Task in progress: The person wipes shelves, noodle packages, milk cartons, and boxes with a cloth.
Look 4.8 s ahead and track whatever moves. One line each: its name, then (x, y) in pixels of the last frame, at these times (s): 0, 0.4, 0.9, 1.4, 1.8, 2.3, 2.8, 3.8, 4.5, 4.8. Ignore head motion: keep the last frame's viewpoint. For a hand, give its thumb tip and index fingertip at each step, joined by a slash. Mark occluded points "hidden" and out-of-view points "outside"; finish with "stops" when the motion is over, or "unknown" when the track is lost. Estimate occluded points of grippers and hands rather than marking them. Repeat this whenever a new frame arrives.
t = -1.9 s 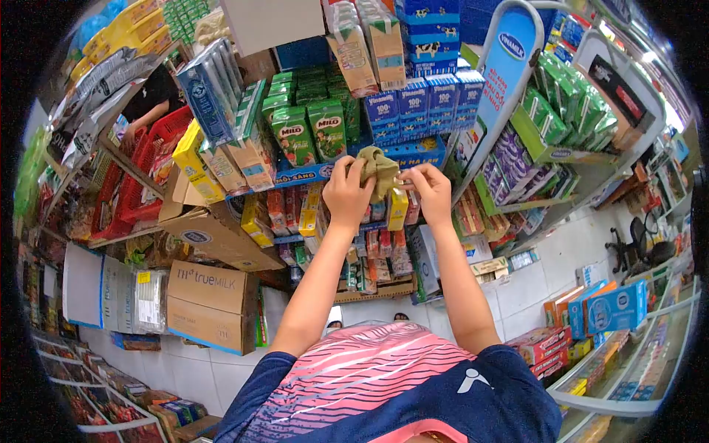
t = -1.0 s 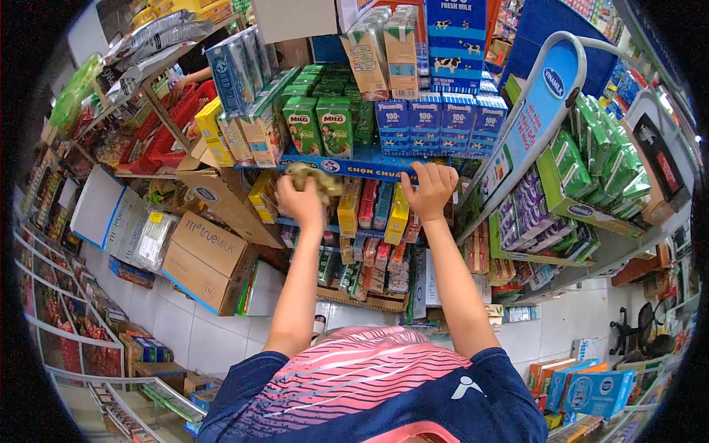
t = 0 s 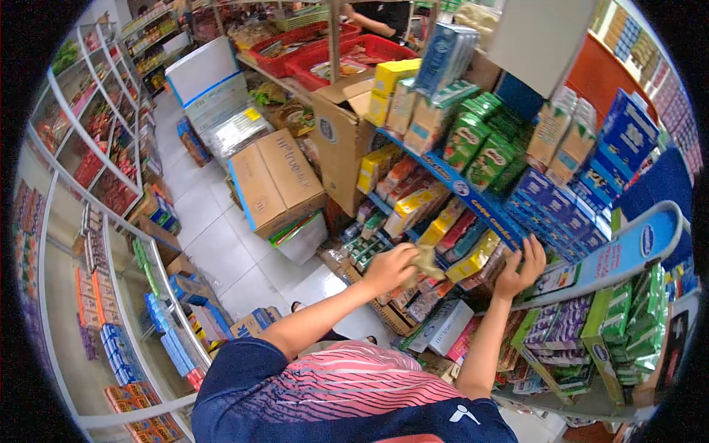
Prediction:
olive green cloth: (424, 264) (288, 281) (223, 241) (172, 236) (172, 192) (150, 180) (129, 146) (124, 115) (106, 118) (101, 124)
left hand: (415, 270)/(418, 252) (288, 278)/(281, 269) (213, 253)/(207, 251) (172, 270)/(159, 268) (153, 211)/(153, 207) (135, 201)/(137, 201) (123, 162)/(124, 160) (116, 112)/(115, 111) (107, 121)/(105, 120) (102, 124)/(100, 125)
right hand: (520, 249)/(527, 239) (362, 291)/(361, 280) (238, 228)/(239, 225) (180, 201)/(179, 199) (192, 168)/(191, 168) (163, 156)/(164, 157) (137, 126)/(138, 127) (135, 117)/(135, 118) (108, 113)/(107, 117) (116, 101)/(117, 103)

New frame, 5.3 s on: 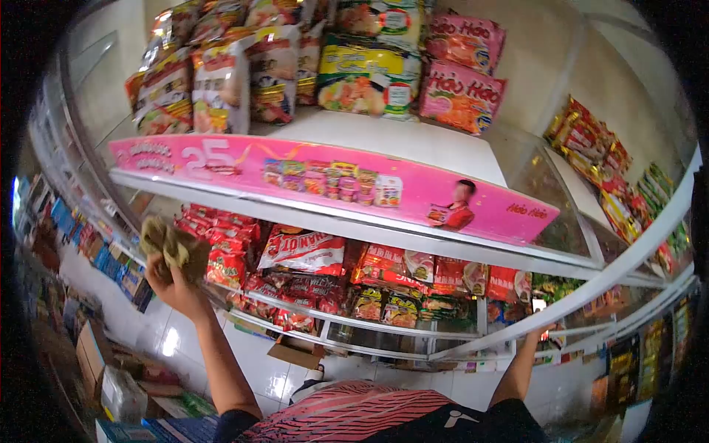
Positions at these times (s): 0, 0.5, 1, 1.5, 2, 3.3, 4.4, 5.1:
olive green cloth: (175, 247) (202, 170) (167, 159) (130, 159) (165, 155) (461, 164) (444, 211) (180, 139)
left hand: (173, 259)/(161, 253) (213, 198)/(204, 185) (181, 181)/(165, 165) (126, 169)/(114, 156) (191, 175)/(152, 146) (217, 132)/(232, 80) (247, 142)/(255, 126) (176, 162)/(172, 138)
right hand: (539, 310)/(545, 312) (532, 309)/(539, 305) (562, 326)/(565, 318) (452, 249)/(460, 231) (440, 223)/(442, 214) (424, 226)/(436, 215) (448, 190)/(472, 160) (498, 357)/(494, 358)

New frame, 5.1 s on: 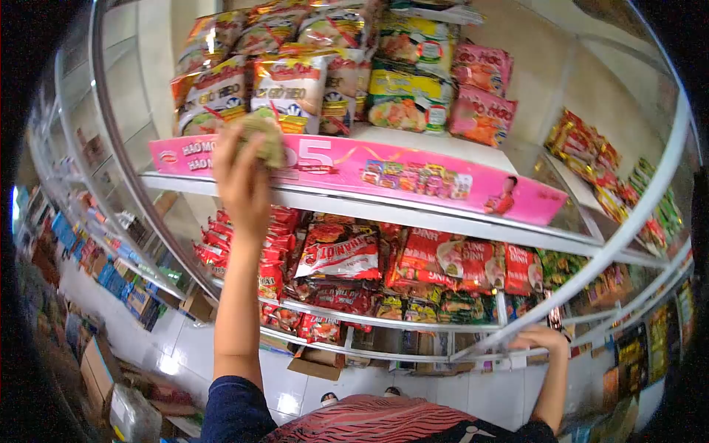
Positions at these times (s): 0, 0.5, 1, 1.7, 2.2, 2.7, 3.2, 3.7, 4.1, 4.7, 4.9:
olive green cloth: (264, 138) (240, 140) (325, 142) (185, 146) (489, 193) (479, 182) (204, 138) (535, 182) (227, 141) (204, 140) (349, 146)
left hand: (255, 160)/(258, 135) (233, 156)/(227, 137) (328, 168)/(315, 142) (203, 150)/(194, 144) (512, 210)/(526, 195) (487, 207)/(480, 195) (222, 128)/(213, 134) (533, 207)/(540, 197) (247, 150)/(231, 140) (222, 144)/(205, 138) (381, 175)/(368, 151)
right hand: (524, 338)/(520, 341) (542, 295)/(547, 295) (567, 434)/(564, 425) (586, 282)/(587, 262) (559, 196)/(545, 185) (558, 204)/(546, 189) (560, 209)/(544, 189) (561, 207)/(544, 190) (558, 202)/(550, 195) stops

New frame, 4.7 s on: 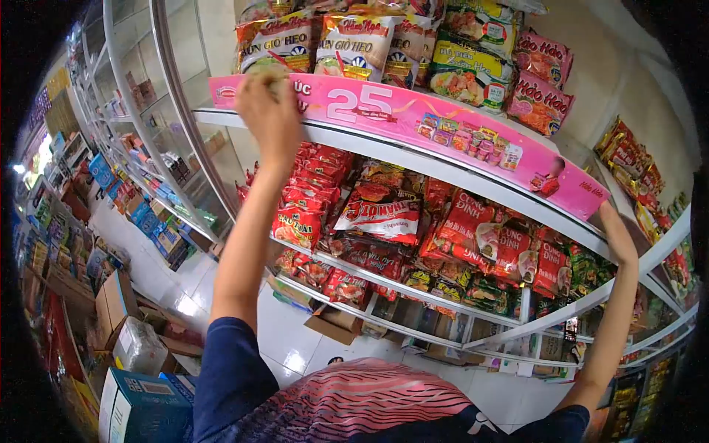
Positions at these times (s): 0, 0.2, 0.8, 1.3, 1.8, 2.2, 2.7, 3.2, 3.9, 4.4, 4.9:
olive green cloth: (268, 78) (412, 98) (488, 151) (228, 110) (368, 271) (369, 260) (415, 281) (501, 319) (507, 299) (504, 300) (478, 295)
left hand: (286, 83)/(269, 76) (439, 131)/(429, 106) (516, 192)/(532, 172) (232, 118)/(227, 107) (353, 261)/(367, 259) (338, 268)/(335, 249) (335, 276)/(333, 249) (330, 276)/(334, 250) (386, 285)/(384, 265) (379, 278)/(381, 264) (379, 277)/(379, 264)
right hand: (602, 203)/(594, 194) (600, 203)/(595, 197) (601, 203)/(601, 195) (603, 225)/(612, 202) (357, 290)/(365, 263) (366, 266)/(367, 259) (386, 276)/(393, 264) (492, 314)/(503, 307) (498, 300)/(503, 297) (496, 307)/(502, 295) (481, 310)/(480, 296)

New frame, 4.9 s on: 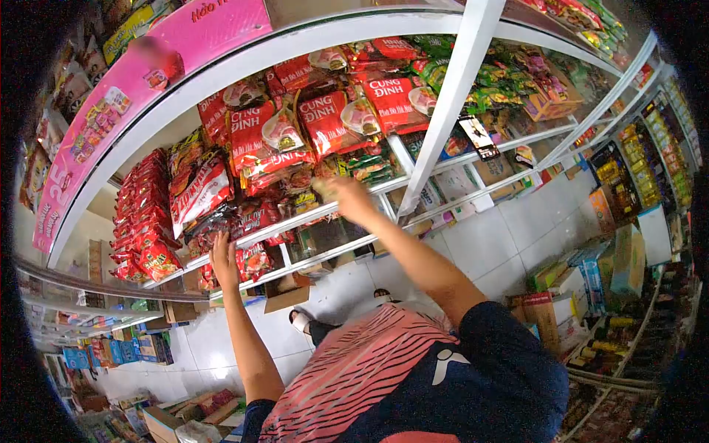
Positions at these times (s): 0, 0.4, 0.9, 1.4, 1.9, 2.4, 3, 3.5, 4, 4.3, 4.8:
olive green cloth: (327, 187) (297, 201) (311, 188) (345, 171) (362, 222) (358, 213) (383, 202) (369, 206) (340, 222) (345, 222) (335, 221)
left hand: (233, 245)/(227, 234) (233, 246)/(227, 233) (235, 244)/(227, 234) (235, 244)/(226, 233) (236, 244)/(228, 232) (234, 244)/(227, 233) (234, 243)/(227, 232) (234, 243)/(226, 233) (321, 264)/(307, 245) (352, 223)/(358, 214) (336, 216)/(344, 207)
right hand: (342, 198)/(329, 187) (306, 205)/(301, 193) (319, 201)/(310, 189) (343, 183)/(337, 170) (378, 199)/(359, 199) (385, 190)/(359, 183) (388, 180)/(368, 176) (368, 176)/(354, 176) (355, 194)/(337, 189) (370, 194)/(352, 192) (339, 214)/(340, 206)

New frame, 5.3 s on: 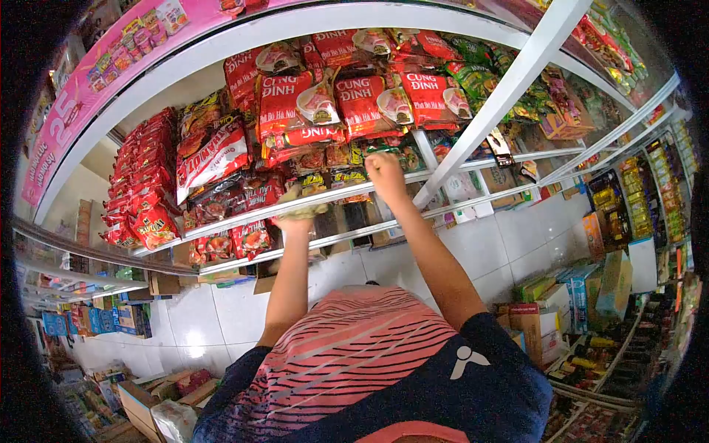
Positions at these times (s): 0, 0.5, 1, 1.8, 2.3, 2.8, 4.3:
olive green cloth: (299, 206) (306, 208) (304, 210) (271, 218) (259, 226) (224, 237) (183, 252)
left hand: (285, 189)/(303, 180) (279, 201)/(293, 191) (272, 199)/(288, 195) (243, 207)/(259, 204) (226, 217)/(234, 210) (197, 243)/(203, 221) (161, 253)/(182, 246)
right hand: (366, 164)/(368, 162) (360, 172)/(359, 160) (361, 171)/(356, 161) (361, 172)/(360, 162) (430, 184)/(430, 181) (479, 138)/(487, 130) (288, 198)/(288, 186)

